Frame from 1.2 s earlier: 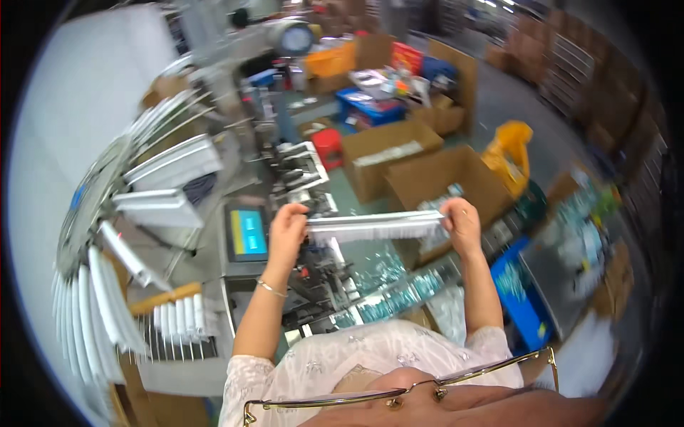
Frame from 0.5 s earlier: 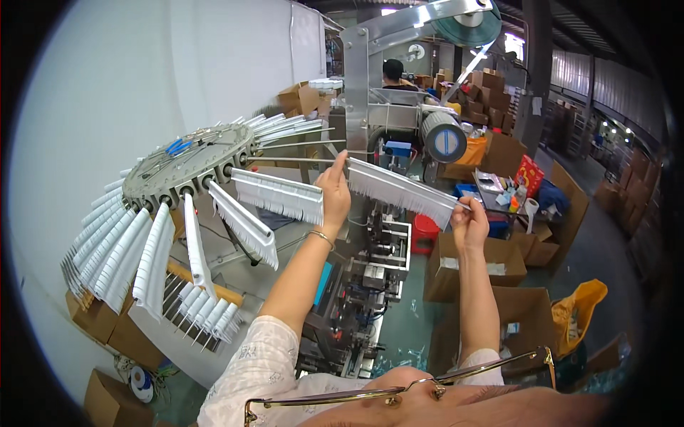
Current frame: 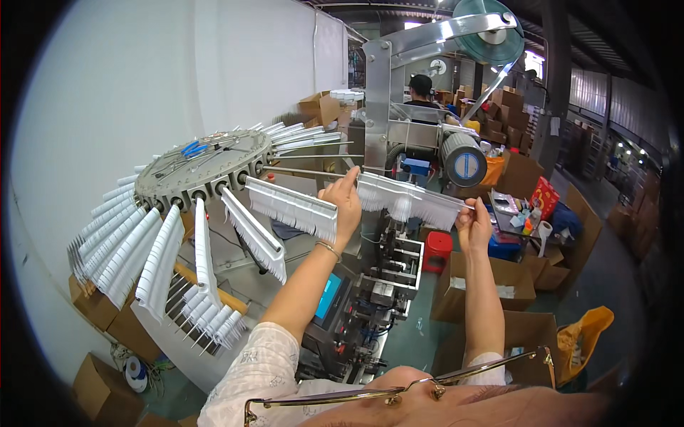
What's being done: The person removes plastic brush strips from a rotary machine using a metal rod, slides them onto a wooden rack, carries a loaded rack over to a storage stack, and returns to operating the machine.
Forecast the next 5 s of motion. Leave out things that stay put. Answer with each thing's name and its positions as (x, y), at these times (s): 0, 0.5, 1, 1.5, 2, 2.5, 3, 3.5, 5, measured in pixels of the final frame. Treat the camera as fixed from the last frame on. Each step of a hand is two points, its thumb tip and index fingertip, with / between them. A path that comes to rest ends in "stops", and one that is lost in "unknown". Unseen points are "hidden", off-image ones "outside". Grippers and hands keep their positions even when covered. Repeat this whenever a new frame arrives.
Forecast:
bunch of white plastic brush strips: (409, 201) (406, 204) (327, 185) (320, 184) (319, 182) stops
thin metal rod: (413, 191) (411, 194) (334, 175) (331, 175) (332, 173) (333, 174) (335, 174) (339, 175) (328, 299)
left hand: (351, 188)/(357, 169) (347, 191)/(354, 172) (355, 281)/(351, 262) (327, 321)/(326, 306) (308, 344)/(309, 332) (309, 347)/(311, 337) (306, 351)/(308, 344) (306, 352)/(307, 347) (297, 335)/(297, 315)
right hand: (483, 200)/(472, 203) (483, 203)/(471, 206) (387, 176)/(379, 176) (392, 175)/(384, 177) (394, 173)/(386, 175) (393, 174)/(385, 176) (398, 172)/(389, 178) (396, 170)/(382, 184) (364, 191)/(363, 190)

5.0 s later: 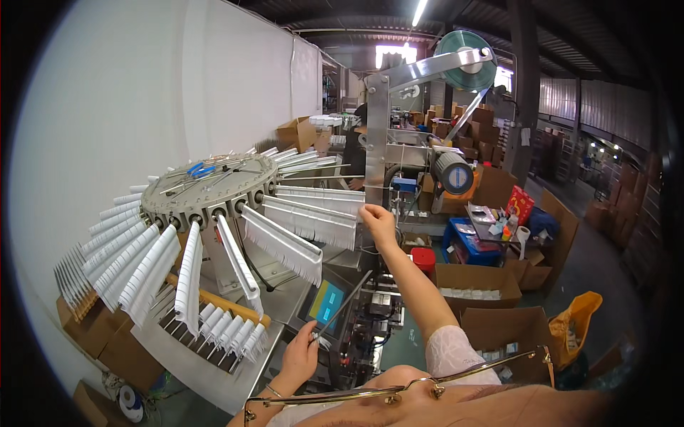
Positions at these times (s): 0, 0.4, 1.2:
thin metal rod: (342, 306) (339, 316) (308, 385)
left hand: (317, 343)/(315, 325) (315, 352)/(314, 333) (274, 399)/(269, 378)
right hand: (365, 208)/(363, 208) (363, 211)/(362, 212) (362, 346)/(359, 326)

